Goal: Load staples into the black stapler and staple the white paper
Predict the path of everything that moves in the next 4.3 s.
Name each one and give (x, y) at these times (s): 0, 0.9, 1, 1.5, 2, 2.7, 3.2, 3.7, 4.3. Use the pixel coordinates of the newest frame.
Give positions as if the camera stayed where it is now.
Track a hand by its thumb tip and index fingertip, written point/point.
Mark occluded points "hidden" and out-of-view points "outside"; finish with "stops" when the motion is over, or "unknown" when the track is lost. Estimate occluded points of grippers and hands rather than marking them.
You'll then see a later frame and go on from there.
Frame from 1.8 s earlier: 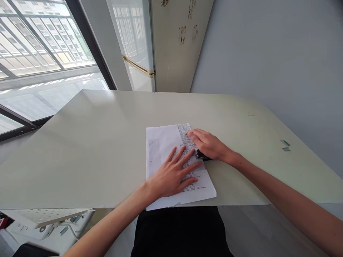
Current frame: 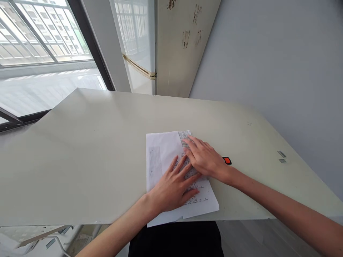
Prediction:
white paper with writing: (176, 176) (159, 174) (159, 174) (160, 167) (160, 167) (160, 167) (160, 167) (192, 147) (247, 143)
black stapler: (220, 161) (219, 164) (223, 165) (228, 167) (229, 167) (226, 166) (226, 165) (234, 158) (253, 152)
left hand: (217, 188)/(222, 171) (190, 179)/(199, 162) (182, 173)/(189, 154) (157, 158)/(149, 139) (158, 157)/(152, 140) (158, 157)/(152, 141) (161, 151)/(156, 138) (188, 142)/(184, 131) (244, 142)/(241, 135)
right hand: (204, 145)/(200, 138) (241, 167)/(238, 158) (246, 168)/(243, 159) (252, 169)/(247, 161) (252, 170)/(247, 162) (253, 170)/(247, 161) (255, 169)/(247, 159) (262, 165)/(254, 156) (277, 162)/(279, 152)

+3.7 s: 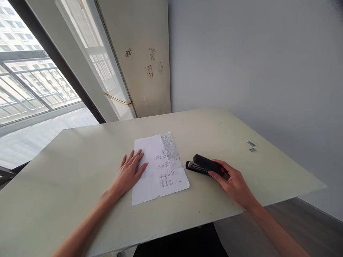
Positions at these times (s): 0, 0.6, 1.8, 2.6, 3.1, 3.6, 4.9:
white paper with writing: (158, 166) (215, 149) (214, 154) stops
black stapler: (207, 166) (219, 156) (175, 154) (174, 156) (170, 157) (170, 164) (176, 153)
left hand: (165, 160)/(163, 150) (219, 148)/(216, 142) (179, 154)/(177, 154) (166, 159)/(164, 147) (154, 145)/(169, 149) (161, 150)/(169, 151) (161, 154)/(165, 149)
right hand: (228, 167)/(226, 160) (240, 162)/(239, 152) (190, 150)/(189, 147) (194, 144)/(191, 146) (191, 156)/(182, 152) (186, 163)/(177, 166) (192, 151)/(191, 145)

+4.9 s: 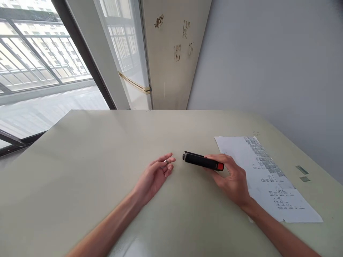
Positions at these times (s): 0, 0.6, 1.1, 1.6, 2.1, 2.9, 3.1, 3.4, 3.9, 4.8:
black stapler: (203, 161) (190, 137) (195, 134) (217, 127) (226, 126) (225, 126) (224, 126) (202, 126) (143, 129) (154, 122)
strip of staples: (166, 163) (169, 163) (172, 162) (174, 158) (173, 157) (174, 157) (174, 156) (176, 158) (171, 156) hidden
left hand: (185, 159)/(189, 152) (186, 157)/(196, 157) (187, 158)/(196, 157) (189, 158)/(197, 161) (190, 157)/(196, 163) (192, 159)/(198, 162) (193, 159)/(198, 162) (195, 159)/(200, 162) (187, 157)/(192, 159) (202, 173)/(203, 166)
right hand: (225, 163)/(225, 155) (209, 136)/(212, 131) (216, 133)/(218, 128) (238, 126)/(240, 121) (249, 126)/(249, 121) (244, 124)/(240, 117) (245, 124)/(242, 117) (219, 125)/(217, 120) (159, 126)/(158, 120) (304, 163)/(301, 164)

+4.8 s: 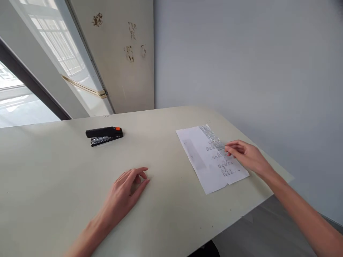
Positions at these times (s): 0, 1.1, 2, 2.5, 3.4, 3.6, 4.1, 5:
white paper with writing: (208, 155) (208, 155) (142, 196) (122, 210) (112, 212) stops
strip of staples: (239, 146) (239, 146) (239, 146) (239, 146) hidden hidden hidden (152, 164)
left hand: (164, 177)/(166, 169) (165, 178)/(167, 176) (165, 181)/(169, 172) (170, 189)/(171, 163) (163, 180)/(162, 158) (162, 178)/(159, 155) (160, 174)/(156, 156) (158, 172)/(154, 153)
right hand: (243, 144)/(243, 145) (257, 167)/(254, 155) (190, 222)/(190, 191) (244, 166)/(252, 149) (220, 146)/(217, 142) (190, 149)/(184, 146) (171, 157)/(166, 154) (172, 156)/(167, 153)

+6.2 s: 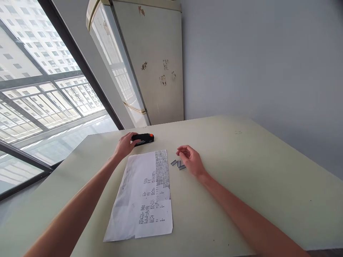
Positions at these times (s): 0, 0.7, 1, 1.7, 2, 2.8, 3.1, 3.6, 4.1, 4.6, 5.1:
black stapler: (141, 139) (206, 165) (204, 166) stops
strip of staples: (174, 163) (174, 163) (174, 163) (174, 163) (174, 163) (174, 163) (174, 163) (175, 156) (179, 164) (184, 171) (185, 171)
left hand: (158, 136)/(157, 133) (220, 164)/(217, 160) (219, 166)/(217, 161) (212, 169)/(210, 168) (211, 170)/(209, 169) (198, 174)/(196, 172) (192, 157)/(190, 156) (191, 154)/(190, 155) (193, 163)/(195, 161) (198, 170)/(197, 170) (199, 171)/(198, 171)
right hand: (197, 150)/(197, 148) (234, 141)/(226, 146) (226, 148)/(222, 146) (219, 165)/(218, 160) (218, 169)/(217, 163) stops

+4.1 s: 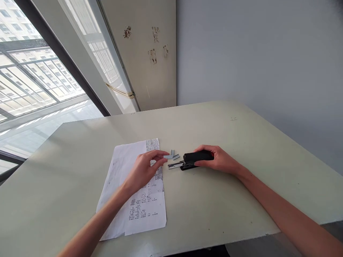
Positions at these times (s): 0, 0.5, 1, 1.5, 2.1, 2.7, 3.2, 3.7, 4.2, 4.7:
white paper with writing: (135, 184) (135, 184) (135, 184) (135, 184) (135, 184) (135, 184) (127, 212) (133, 215) (132, 215) (141, 212)
black stapler: (197, 159) (197, 159) (198, 159) (197, 160) (198, 160) (197, 168) (194, 192) (195, 193) (189, 193) (188, 195)
strip of staples: (168, 157) (174, 165) (176, 165) (181, 165) hidden hidden hidden hidden hidden hidden
left hand: (184, 155)/(187, 153) (190, 162)/(189, 161) (192, 163)/(190, 162) (197, 166)/(194, 165) (208, 159)/(199, 157) (161, 242)/(165, 197) (145, 252)/(169, 226) outside/(184, 231) (187, 246)/(197, 199) (198, 239)/(204, 198)
right hand: (212, 160)/(211, 154) (212, 160)/(211, 154) (212, 160)/(212, 154) (212, 162)/(211, 156) (213, 161)/(213, 155) (211, 169)/(211, 164) (209, 193)/(209, 186) (207, 194)/(207, 186) (189, 167)/(186, 159) (186, 170)/(185, 160)

